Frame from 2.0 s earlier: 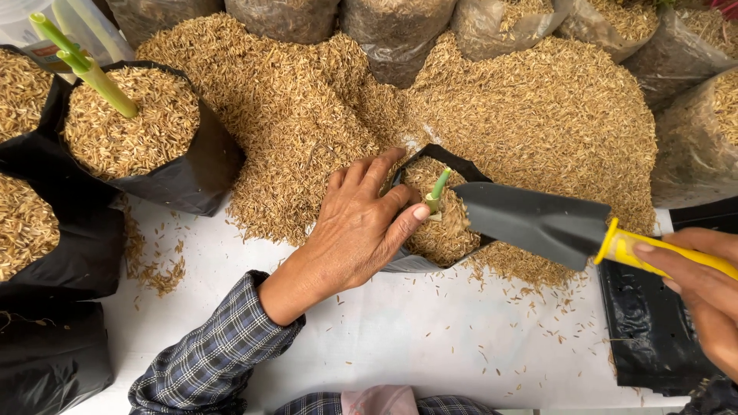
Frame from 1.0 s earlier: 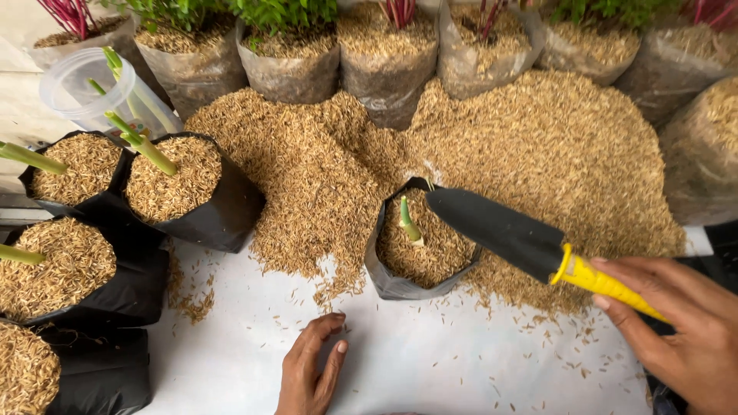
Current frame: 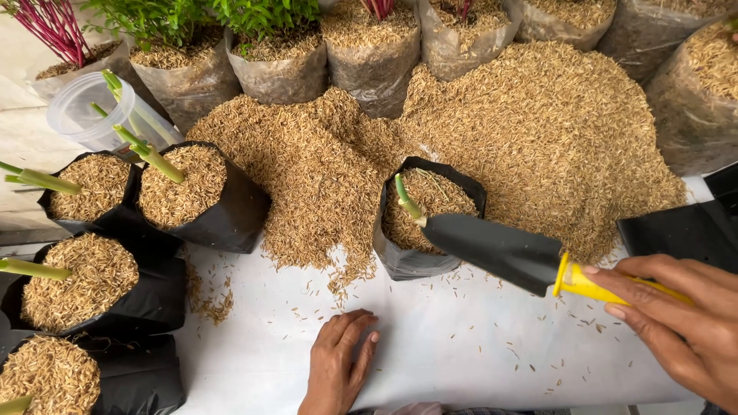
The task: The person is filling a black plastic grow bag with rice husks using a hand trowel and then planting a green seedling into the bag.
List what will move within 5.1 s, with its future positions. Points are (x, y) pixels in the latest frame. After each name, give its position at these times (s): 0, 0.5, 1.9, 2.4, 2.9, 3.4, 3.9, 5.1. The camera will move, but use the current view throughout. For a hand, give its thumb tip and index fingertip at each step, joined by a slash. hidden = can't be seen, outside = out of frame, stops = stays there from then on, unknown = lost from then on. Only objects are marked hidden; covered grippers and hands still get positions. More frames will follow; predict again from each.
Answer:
hand trowel with black blade and yellow handle: (540, 265) (551, 264) (526, 249) (608, 244) (512, 205) (529, 176) (525, 183) (453, 148)
left hand: (376, 335)/(375, 320) (376, 336)/(377, 321) (376, 335)/(375, 320) (375, 335)/(374, 320) (372, 332)/(373, 318) (367, 330)/(365, 315) (385, 285)/(356, 233) (404, 286)/(366, 226)
right hand: (617, 310)/(588, 267) (629, 310)/(598, 265) (588, 299)/(558, 262) (678, 325)/(668, 262) (548, 242)/(532, 210) (569, 205)/(558, 180) (627, 209)/(552, 191) (491, 175)/(475, 147)

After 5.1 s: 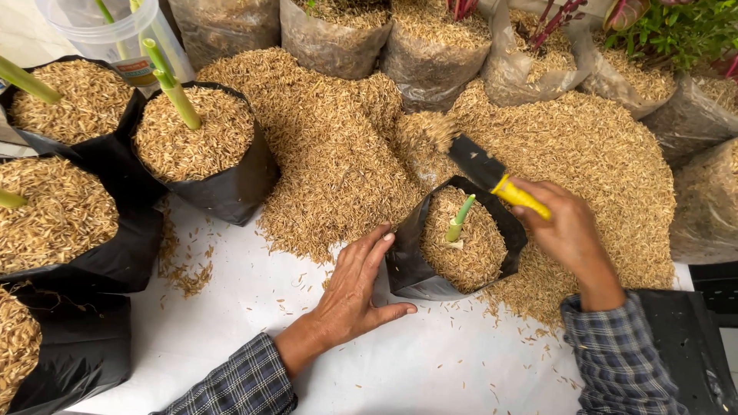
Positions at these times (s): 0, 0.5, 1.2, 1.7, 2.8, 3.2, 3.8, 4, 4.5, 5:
hand trowel with black blade and yellow handle: (489, 175) (586, 225) (610, 257) (606, 252) (545, 278) (578, 308) (497, 317) (487, 316) (529, 331) (549, 326)
left hand: (413, 310)/(392, 237) (411, 302)/(391, 232) (461, 270)/(428, 227) (469, 304)/(458, 228) (465, 306)/(436, 211) (460, 310)/(421, 208) (452, 303)/(405, 207) stops
right hand: (519, 214)/(512, 181) (644, 256)/(620, 234) (708, 275)/(645, 259) (684, 279)/(649, 255) (595, 337)/(574, 294) (626, 380)/(623, 345) (532, 376)/(530, 341) (520, 370)/(512, 337) (565, 386)/(565, 359) (579, 385)/(586, 354)

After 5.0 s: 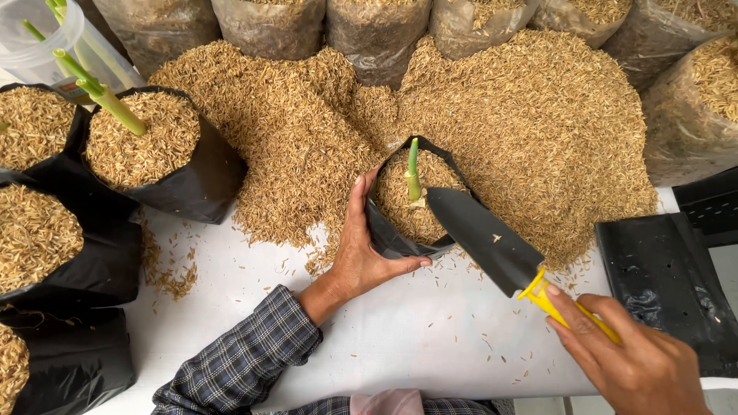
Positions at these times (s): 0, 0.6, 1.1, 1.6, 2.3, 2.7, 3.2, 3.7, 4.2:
hand trowel with black blade and yellow handle: (518, 266) (490, 234) (483, 218) (506, 238) (524, 260) (499, 188) (464, 148) (531, 191) (504, 185)
right hand: (553, 317)/(553, 285) (525, 291)/(518, 251) (533, 272)/(513, 228) (541, 300)/(535, 257) (575, 313)/(563, 276) (531, 236)/(519, 196) (500, 189)/(481, 165) (601, 226)/(563, 207) (547, 221)/(536, 190)

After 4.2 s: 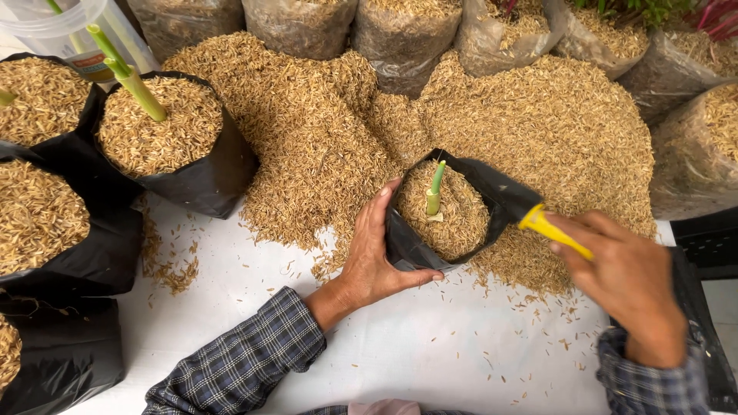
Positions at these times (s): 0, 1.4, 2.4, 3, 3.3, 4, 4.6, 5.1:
hand trowel with black blade and yellow handle: (519, 206) (564, 227) (582, 277) (504, 220) (494, 219) (489, 213) (502, 227) (489, 171)
left hand: (438, 280)/(387, 187) (405, 253)/(402, 182) (441, 242)/(430, 196) (405, 276)/(379, 208) (400, 260)/(376, 197) (405, 260)/(379, 194) (400, 259)/(380, 196) (394, 256)/(375, 194)
right hand: (559, 246)/(550, 215) (627, 268)/(606, 246) (656, 338)/(635, 293) (526, 244)/(512, 211) (515, 239)/(502, 215) (512, 236)/(503, 210) (502, 239)/(500, 212) (513, 212)/(509, 183)

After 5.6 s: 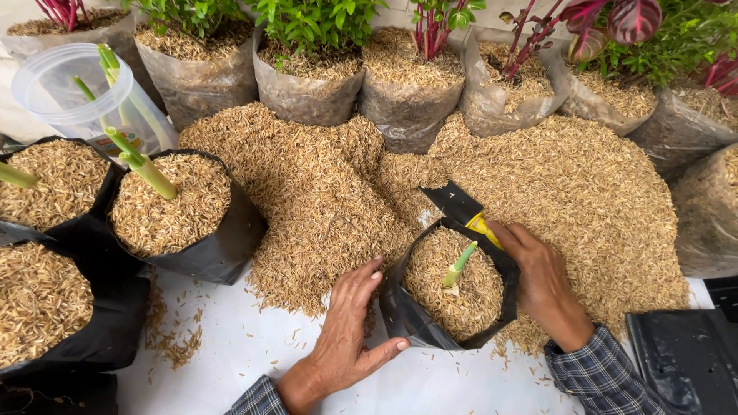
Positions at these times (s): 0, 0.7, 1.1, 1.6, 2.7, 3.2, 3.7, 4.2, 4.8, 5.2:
hand trowel with black blade and yellow handle: (466, 212) (612, 364) (577, 343) (624, 347) (610, 288) (458, 215) (563, 225) (579, 246) (464, 212) (509, 209)
left hand: (404, 341)/(382, 274) (402, 341)/(377, 274) (401, 343)/(377, 276) (399, 348)/(388, 289) (389, 259)/(383, 247) (381, 259)/(376, 245) stops
right hand: (538, 269)/(488, 219) outside/(681, 373) (681, 393)/(637, 340) outside/(707, 355) (690, 343)/(663, 304) (513, 271)/(482, 235) (617, 273)/(611, 237) (637, 288)/(621, 253) (516, 265)/(488, 234) (552, 247)/(543, 221)

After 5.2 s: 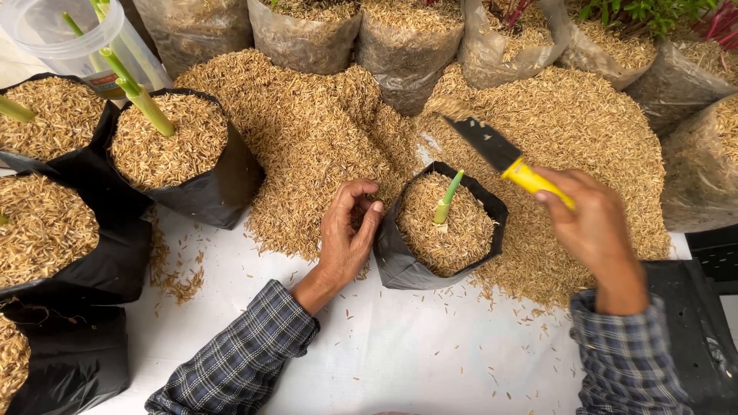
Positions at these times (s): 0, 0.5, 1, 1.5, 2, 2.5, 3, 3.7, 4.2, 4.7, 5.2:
hand trowel with black blade and yellow handle: (504, 158) (582, 209) (593, 251) (566, 226) (515, 205) (430, 163) (538, 182) (614, 255) (583, 261) (502, 207) (431, 159)
left hand: (377, 203)/(376, 190) (399, 211)/(417, 170) (442, 255)/(414, 226) (453, 271)/(428, 214) (376, 178)/(367, 126) (373, 220)/(372, 227) (366, 221)/(368, 232) stops
right hand: (543, 195)/(536, 170) (650, 258)/(641, 232) (673, 302)/(661, 272) (636, 264)/(620, 239) (572, 227)/(549, 204) (492, 209)/(475, 189) (592, 226)/(580, 191) (729, 281)/(694, 246) (701, 286)/(663, 254) unknown

